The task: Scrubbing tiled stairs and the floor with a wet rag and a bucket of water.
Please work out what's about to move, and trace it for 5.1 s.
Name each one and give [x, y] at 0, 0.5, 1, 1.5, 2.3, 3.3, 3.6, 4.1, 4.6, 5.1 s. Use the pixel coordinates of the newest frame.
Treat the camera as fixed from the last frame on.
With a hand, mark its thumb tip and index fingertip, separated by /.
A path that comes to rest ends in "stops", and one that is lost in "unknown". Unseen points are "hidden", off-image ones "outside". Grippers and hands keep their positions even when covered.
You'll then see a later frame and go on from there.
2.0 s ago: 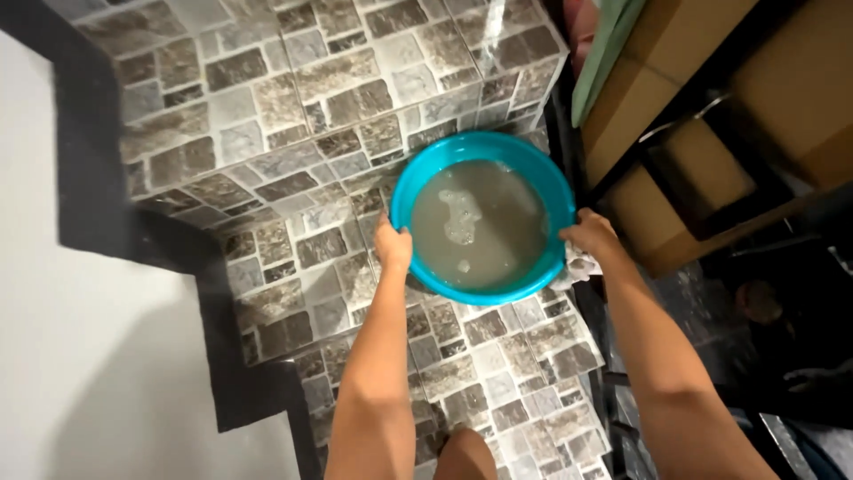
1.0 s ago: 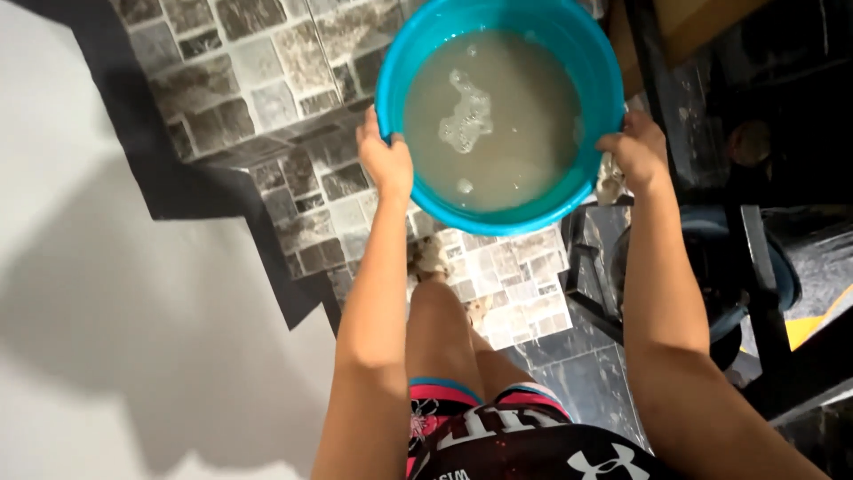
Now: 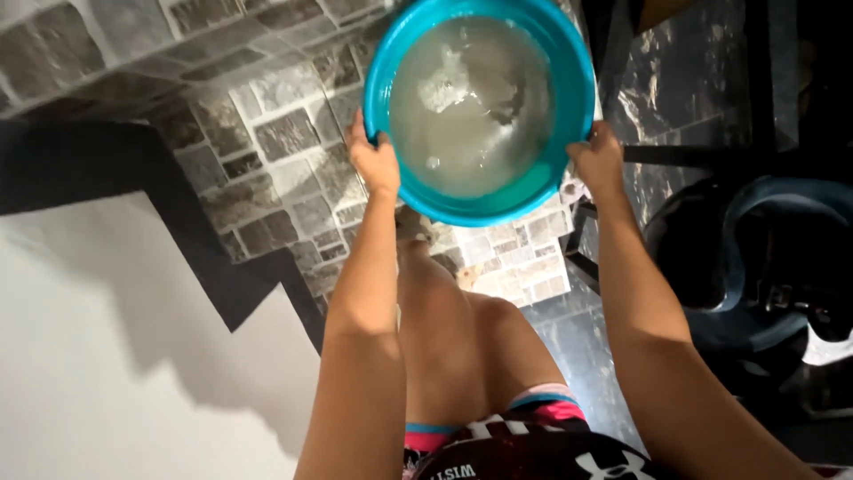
off-white rag: [574, 189] [507, 142] [454, 119] [471, 104] [469, 123] [479, 110] [494, 88] [499, 65] stops
left hand: [379, 137]/[359, 108] [487, 158]/[476, 123] [431, 153]/[443, 114] [443, 128]/[442, 104] [458, 160]/[441, 107] [455, 70]/[473, 83] [478, 61]/[479, 63] [509, 48]/[489, 37] [505, 50]/[480, 39] [453, 111]/[438, 73]
right hand: [571, 149]/[584, 132] [517, 116]/[539, 116] [494, 154]/[466, 134] [509, 92]/[506, 71] [493, 118]/[481, 117] [478, 93]/[490, 69] [502, 67]/[504, 65] [511, 55]/[497, 56] [508, 49]/[487, 48] [521, 93]/[530, 56]

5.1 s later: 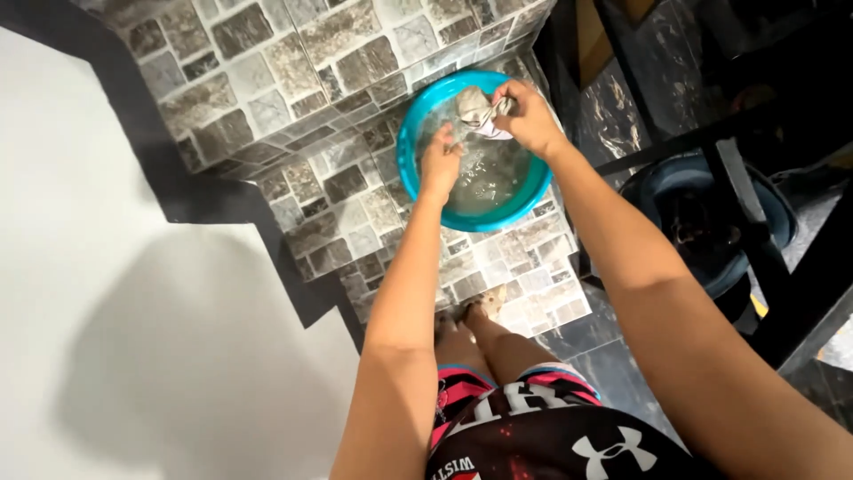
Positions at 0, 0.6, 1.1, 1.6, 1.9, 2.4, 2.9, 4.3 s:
off-white rag: [480, 112] [481, 138] [484, 168] [506, 204] [497, 228] [508, 263] [519, 293] [504, 200]
left hand: [461, 145]/[450, 124] [467, 166]/[440, 126] [475, 193]/[458, 175] [470, 222]/[465, 201] [474, 236]/[463, 203] [471, 251]/[480, 238] [496, 296]/[499, 274] [388, 291]/[379, 270]
right hand: [495, 122]/[496, 101] [515, 151]/[517, 138] unknown

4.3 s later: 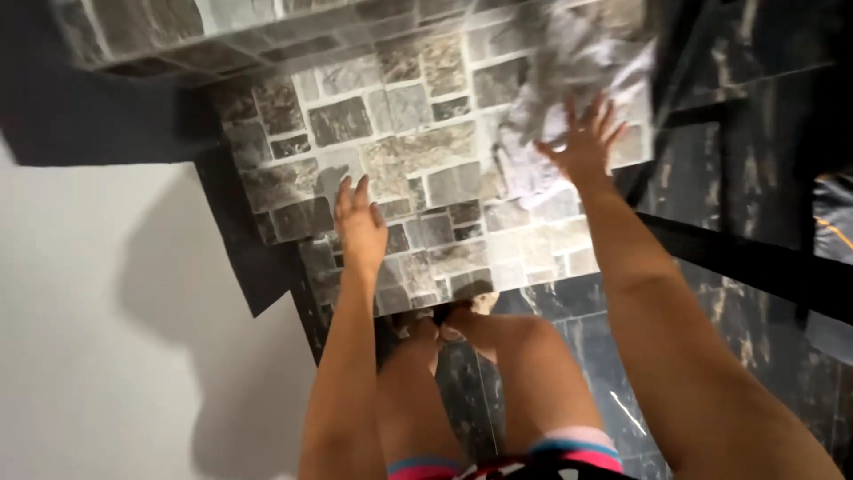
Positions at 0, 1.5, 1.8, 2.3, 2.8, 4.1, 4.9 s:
off-white rag: [566, 104] [603, 131] [404, 120] [267, 157] [285, 184] [309, 122] [611, 108]
left hand: [373, 209]/[363, 176] [373, 185]/[350, 161] [323, 208]/[297, 189] [285, 246]/[264, 231] [325, 210]/[291, 197] [321, 194]/[290, 175] [463, 161]/[449, 131]
right hand: [532, 145]/[564, 95] [605, 148]/[622, 118] [384, 154]/[382, 120] [273, 212]/[261, 193] [332, 236]/[318, 221] [312, 127]/[299, 115] [567, 155]/[578, 130]

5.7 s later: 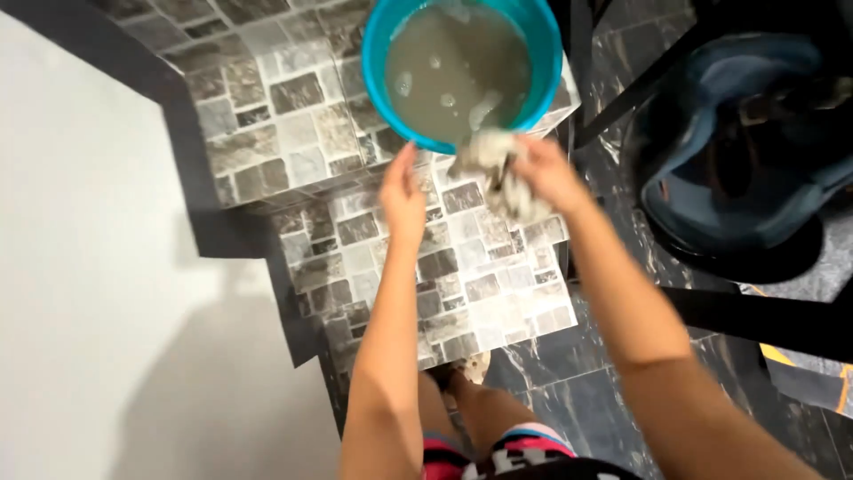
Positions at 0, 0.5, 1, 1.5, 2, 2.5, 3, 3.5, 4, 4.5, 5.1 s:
teal plastic basin: [461, 59] [461, 59] [461, 59] [461, 59] [461, 59] [461, 59] [461, 59] [461, 59] [461, 59] [461, 59] [474, 111]
off-white rag: [500, 173] [483, 101] [473, 106] [490, 80] [483, 61] [470, 86] [493, 64] [473, 83] [486, 66] [507, 81] [548, 112]
left hand: [412, 169]/[402, 137] [433, 90]/[430, 94] [452, 142]/[455, 98] [477, 125]/[466, 96] [454, 82]/[447, 68] [479, 135]/[463, 97] [482, 67]/[475, 50] [458, 61]/[472, 71] [496, 52]/[483, 48] [514, 64]/[502, 65] [394, 112]/[368, 72]
right hand: [511, 160]/[499, 140] [529, 67]/[515, 64] [484, 141]/[480, 110] [508, 64]/[491, 45] [510, 31]/[518, 17] [509, 111]/[497, 88] [520, 57]/[499, 54] [466, 81]/[474, 73] [505, 62]/[495, 63] [513, 71]/[503, 76] [557, 74]/[570, 67]

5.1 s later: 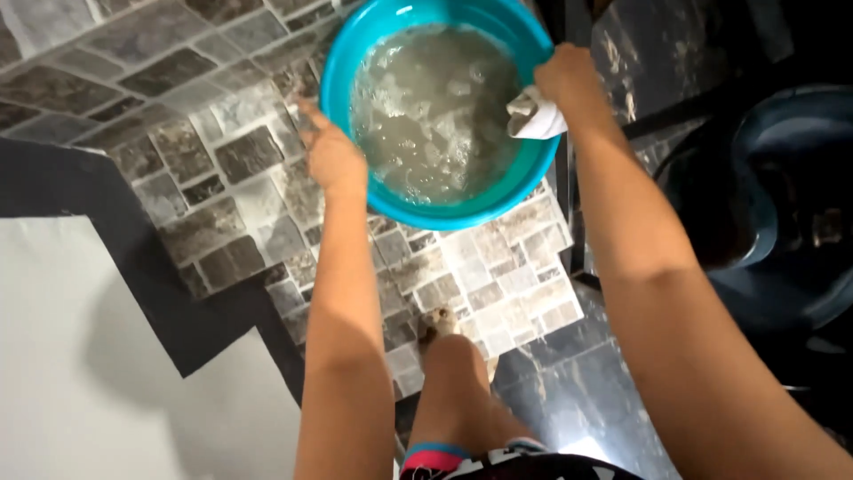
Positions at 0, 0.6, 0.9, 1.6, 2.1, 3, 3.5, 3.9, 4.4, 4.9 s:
teal plastic basin: [443, 107] [444, 204] [444, 282] [405, 294] [397, 274] [422, 372] stops
off-white rag: [536, 116] [543, 201] [540, 260] [480, 280] [462, 251] outside outside outside [564, 416] [506, 318]
left hand: [345, 143]/[302, 96] [347, 235]/[313, 216] [359, 327]/[325, 314] [345, 338]/[319, 330] [350, 315]/[312, 307] outside/[476, 474] outside outside/[537, 468] [525, 426]/[517, 413] [456, 357]/[457, 346]
right hand: [545, 69]/[560, 56] [546, 158]/[553, 138] [532, 224]/[536, 202] [468, 253]/[474, 240] [465, 230]/[469, 226] outside/[553, 473] outside outside [586, 398]/[586, 388] [515, 323]/[518, 293]

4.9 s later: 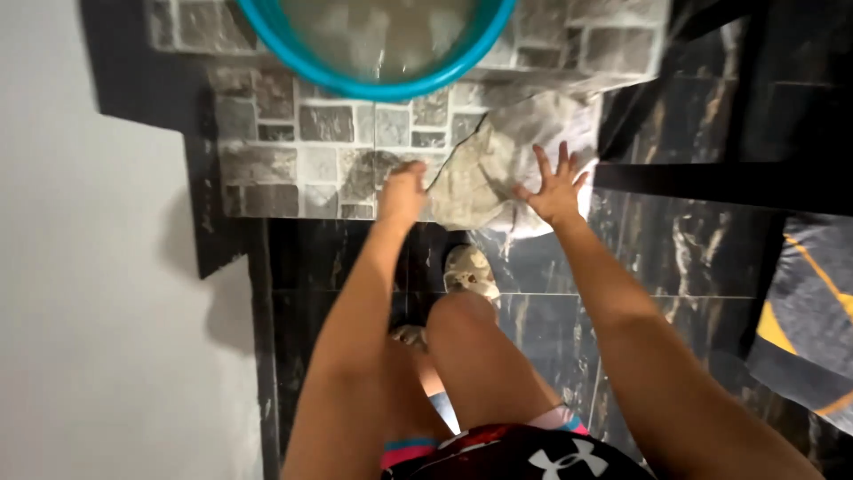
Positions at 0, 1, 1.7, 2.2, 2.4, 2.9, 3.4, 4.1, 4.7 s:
off-white rag: [513, 165] [294, 159] [504, 175] [296, 141] [295, 196] [535, 133] [568, 143] outside outside
left hand: [418, 183]/[425, 171] [290, 227]/[260, 216] [309, 207]/[277, 200] [288, 235]/[262, 227] [289, 221]/[261, 214] [427, 170]/[412, 142] [526, 145]/[529, 103] outside [381, 39]/outside
right hand: [517, 184]/[543, 145] [273, 191]/[252, 152] [500, 186]/[506, 161] [261, 168]/[259, 139] [308, 238]/[291, 215] [542, 150]/[549, 137] [587, 156]/[591, 147] outside [433, 29]/[436, 6]

